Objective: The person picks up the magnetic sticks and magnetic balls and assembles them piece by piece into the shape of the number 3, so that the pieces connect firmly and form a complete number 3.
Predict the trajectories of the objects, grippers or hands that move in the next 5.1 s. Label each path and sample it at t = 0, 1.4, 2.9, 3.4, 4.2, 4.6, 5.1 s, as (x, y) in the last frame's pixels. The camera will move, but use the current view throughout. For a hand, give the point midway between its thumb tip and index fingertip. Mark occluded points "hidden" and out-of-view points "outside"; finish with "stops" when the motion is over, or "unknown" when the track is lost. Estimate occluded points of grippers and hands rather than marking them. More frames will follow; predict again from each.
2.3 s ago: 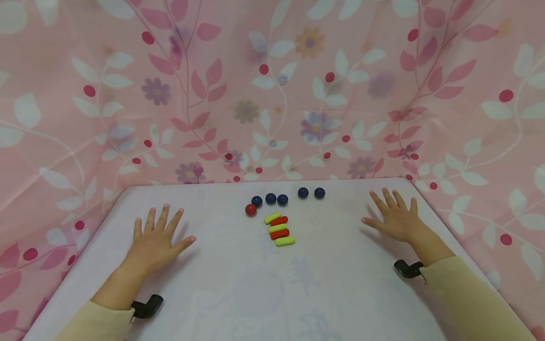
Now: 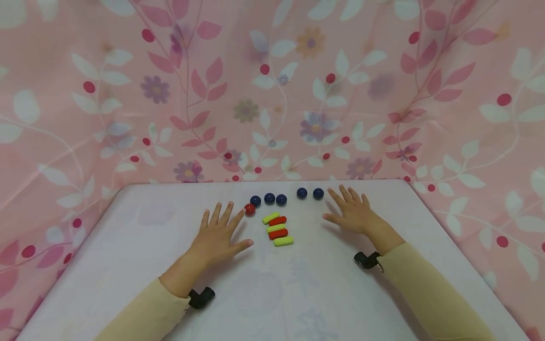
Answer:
blue magnetic ball: (318, 194) (318, 194) (319, 196) (319, 202) (315, 218) (312, 224) (303, 238)
left hand: (246, 228) (275, 233) (281, 245) (282, 245) (280, 244) (278, 246) (276, 248)

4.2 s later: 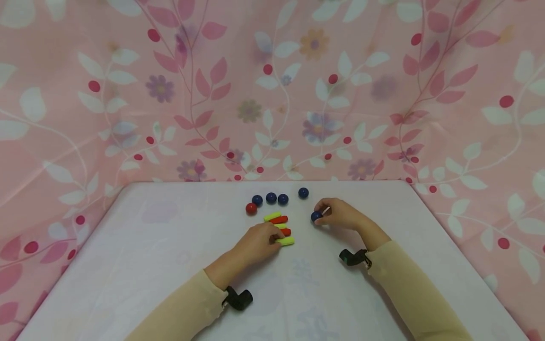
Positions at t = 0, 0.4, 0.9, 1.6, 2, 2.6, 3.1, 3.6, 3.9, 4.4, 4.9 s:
blue magnetic ball: (317, 218) (313, 223) (304, 237) (300, 244) stops
left hand: (281, 243) (279, 245) (278, 247) (279, 250) (279, 251) (279, 252) (279, 250) (277, 247) (272, 238) (258, 217) (251, 206)
right hand: (314, 218) (311, 225) (303, 239) (299, 246) stops

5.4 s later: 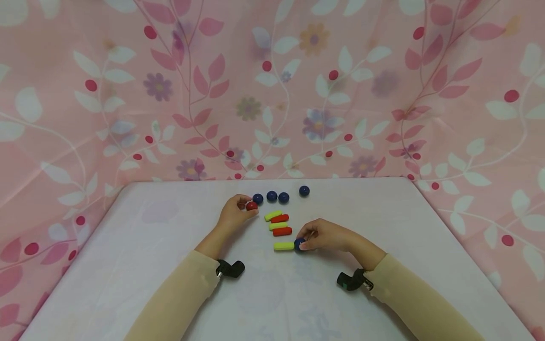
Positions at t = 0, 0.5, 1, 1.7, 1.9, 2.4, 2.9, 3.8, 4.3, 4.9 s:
red magnetic ball: (252, 207) (252, 207) (251, 212) (257, 232) (259, 236) (265, 244) stops
left hand: (252, 206) (251, 208) (250, 212) (256, 233) (258, 237) (264, 246) stops
right hand: (298, 246) (298, 246) (298, 246) (297, 245) (297, 246) (298, 245) (297, 245) (297, 245) (297, 244) (293, 230)

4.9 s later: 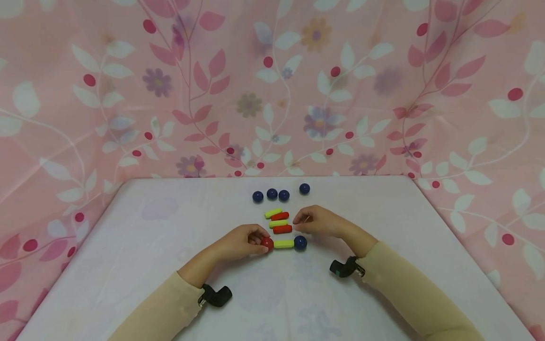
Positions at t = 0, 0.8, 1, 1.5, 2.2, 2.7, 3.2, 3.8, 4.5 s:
red magnetic stick: (283, 229) (282, 228) (283, 229) (289, 224) (302, 221) (301, 223) (299, 228) stops
left hand: (267, 246) (267, 246) (267, 246) (267, 246) (279, 245) stops
right hand: (293, 228) (285, 231) (285, 229) (292, 226) (303, 218) (297, 216) (293, 220) stops

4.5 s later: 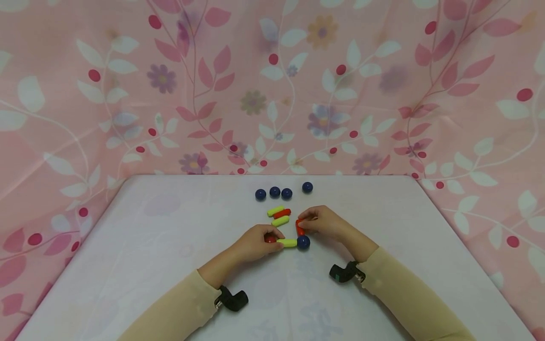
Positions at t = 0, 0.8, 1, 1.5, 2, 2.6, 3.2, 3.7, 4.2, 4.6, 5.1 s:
blue magnetic ball: (307, 188) (307, 188) (307, 188) (307, 188) (307, 187) (308, 188) (307, 192) (306, 201) (303, 207) (299, 211) (299, 213)
right hand: (297, 223) (308, 200) (310, 193) (310, 186) (308, 183) (304, 185) (304, 189) (303, 200) (299, 206) (296, 209) (295, 213)

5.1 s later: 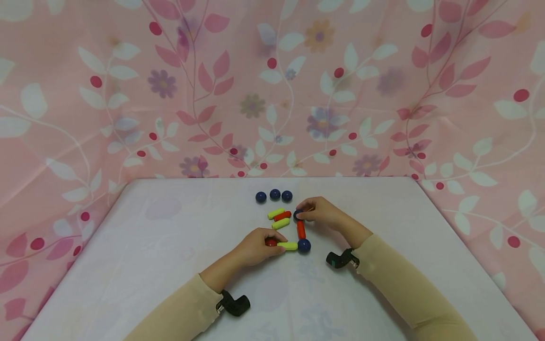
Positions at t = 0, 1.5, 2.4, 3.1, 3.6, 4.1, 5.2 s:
yellow magnetic stick: (288, 246) (288, 252) (288, 256) stops
blue magnetic ball: (304, 246) (305, 252) (305, 255) stops
red magnetic ball: (272, 243) (272, 247) (270, 257) stops
red magnetic stick: (301, 230) (303, 236) (302, 239) stops
blue magnetic ball: (299, 215) (300, 221) (300, 224) stops
left hand: (284, 248) (286, 253) (284, 248) (279, 226) (278, 227) (277, 230) (283, 216)
right hand: (295, 214) (296, 220) (299, 221) (304, 232) (301, 237) (301, 239) (301, 243)

